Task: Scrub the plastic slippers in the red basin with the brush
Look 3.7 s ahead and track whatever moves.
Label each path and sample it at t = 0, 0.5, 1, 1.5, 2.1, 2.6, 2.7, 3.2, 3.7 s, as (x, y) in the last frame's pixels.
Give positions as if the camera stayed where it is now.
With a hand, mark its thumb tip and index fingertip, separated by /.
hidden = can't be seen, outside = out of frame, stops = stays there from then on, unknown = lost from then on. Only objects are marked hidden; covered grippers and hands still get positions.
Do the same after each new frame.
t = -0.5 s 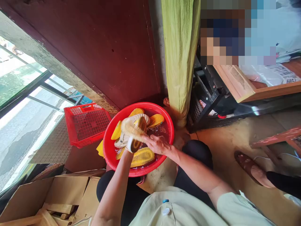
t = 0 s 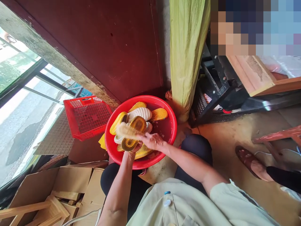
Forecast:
scrub brush with blue handle: (130, 132) (136, 122) (147, 117) (152, 107) (152, 105) (154, 109) (154, 108) (146, 114) (147, 113)
yellow cartoon slipper with blue insole: hidden hidden (135, 132) (128, 116) (129, 114) stops
yellow cartoon slipper with blue insole: (143, 151) (143, 151) (143, 151) (143, 151) (143, 151) (147, 145) (148, 142) (138, 132) (130, 133)
right hand: (144, 141)/(138, 135) (149, 132)/(142, 125) (152, 129)/(147, 122) (157, 120)/(155, 113) (157, 118)/(154, 110) (159, 121)/(156, 113) (158, 121)/(155, 113) (152, 128)/(147, 120) (152, 126)/(148, 120)

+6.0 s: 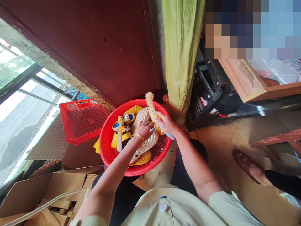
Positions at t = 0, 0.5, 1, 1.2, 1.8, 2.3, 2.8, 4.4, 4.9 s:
scrub brush with blue handle: (152, 110) (151, 110) (152, 111) (152, 110) (127, 126) (128, 138) (132, 142) (137, 138) (143, 137)
yellow clog with teal insole: (159, 129) (156, 129) (155, 130) (153, 127) (104, 128) (84, 139) (94, 135) hidden (101, 126)
right hand: (154, 119)/(152, 113) (154, 121)/(151, 115) (154, 121)/(152, 115) (153, 120)/(151, 113) (143, 137)/(136, 131) (133, 141)/(127, 136) (142, 147)/(135, 143) (136, 142)/(133, 138) (146, 142)/(145, 136)

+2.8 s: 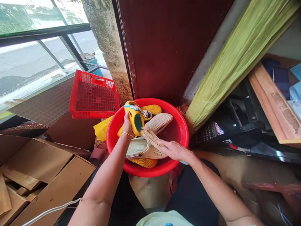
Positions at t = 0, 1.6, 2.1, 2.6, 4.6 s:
scrub brush with blue handle: (152, 139) (157, 137) (162, 139) (168, 133) (161, 122)
yellow clog with teal insole: (135, 117) hidden (140, 112) (135, 123) (137, 123)
right hand: (162, 149)/(154, 141) (156, 141)/(151, 135) (166, 145)/(162, 139) (169, 138)/(166, 132) (163, 132)/(161, 126)

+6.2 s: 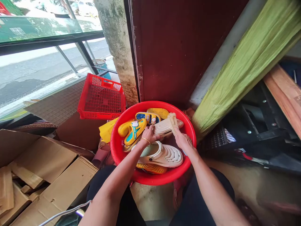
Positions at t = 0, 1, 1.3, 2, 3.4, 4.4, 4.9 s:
scrub brush with blue handle: (174, 126) (178, 120) (165, 133) (165, 138) (179, 132) (167, 128) (177, 126)
white plastic clog: (166, 127) (157, 124) (147, 121) (156, 123) (147, 120) stops
white plastic clog: (159, 155) (159, 155) (159, 155) (159, 155) (164, 149) (152, 134) (152, 139)
left hand: (161, 137)/(154, 126) (145, 129)/(145, 128) (136, 128)/(141, 131) (147, 131)/(150, 133) (162, 148)/(156, 134) (150, 135)/(155, 133) unknown
right hand: (175, 135)/(174, 128) (178, 132)/(176, 123) (172, 145)/(166, 135) (162, 134)/(158, 134) (181, 142)/(178, 135) (169, 141)/(168, 131) (175, 136)/(176, 128)

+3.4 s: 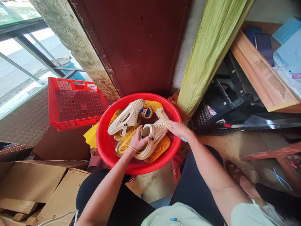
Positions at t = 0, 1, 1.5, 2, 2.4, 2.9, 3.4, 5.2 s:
scrub brush with blue handle: (164, 119) (152, 118) (161, 114) (163, 115) (164, 113) (167, 111) (170, 108) (164, 141)
yellow clog with teal insole: (159, 149) (159, 149) (159, 149) (159, 149) (159, 149) (163, 131) (162, 122) (152, 128)
white plastic clog: (150, 139) (133, 128) (133, 133) (133, 139) (137, 139) (128, 141) stops
left hand: (151, 138)/(143, 126) (134, 129)/(141, 125) unknown
right hand: (167, 128)/(164, 122) (155, 130)/(153, 120) (160, 124)/(161, 116) (162, 126)/(163, 116) (163, 124)/(164, 114) unknown

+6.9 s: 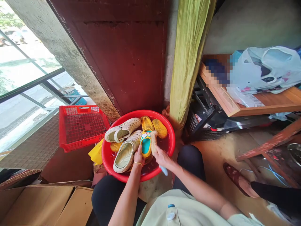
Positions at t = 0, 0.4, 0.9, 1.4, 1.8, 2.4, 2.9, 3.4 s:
scrub brush with blue handle: (155, 146) (156, 134) (164, 135) (161, 134) (162, 134) (151, 142) (151, 133) (152, 142)
yellow cartoon slipper with blue insole: (148, 159) (148, 159) (148, 159) (148, 159) (147, 153) (148, 147) (147, 146) (137, 140)
yellow clog with teal insole: (146, 144) (146, 144) (136, 128) (124, 133) (122, 138) stops
left hand: (141, 145)/(142, 143) (145, 147)/(145, 145) (131, 138)/(131, 130) (127, 142)/(124, 133) (146, 162)/(147, 151) (149, 146)/(147, 142) (149, 149)/(145, 140) (130, 134)/(134, 132)
right hand: (154, 152)/(153, 147) (156, 141)/(155, 136) (162, 141)/(162, 136) (162, 142)/(162, 137) (163, 143)/(162, 137) (156, 152)/(153, 145) (157, 144)/(153, 139) (159, 155)/(154, 148)

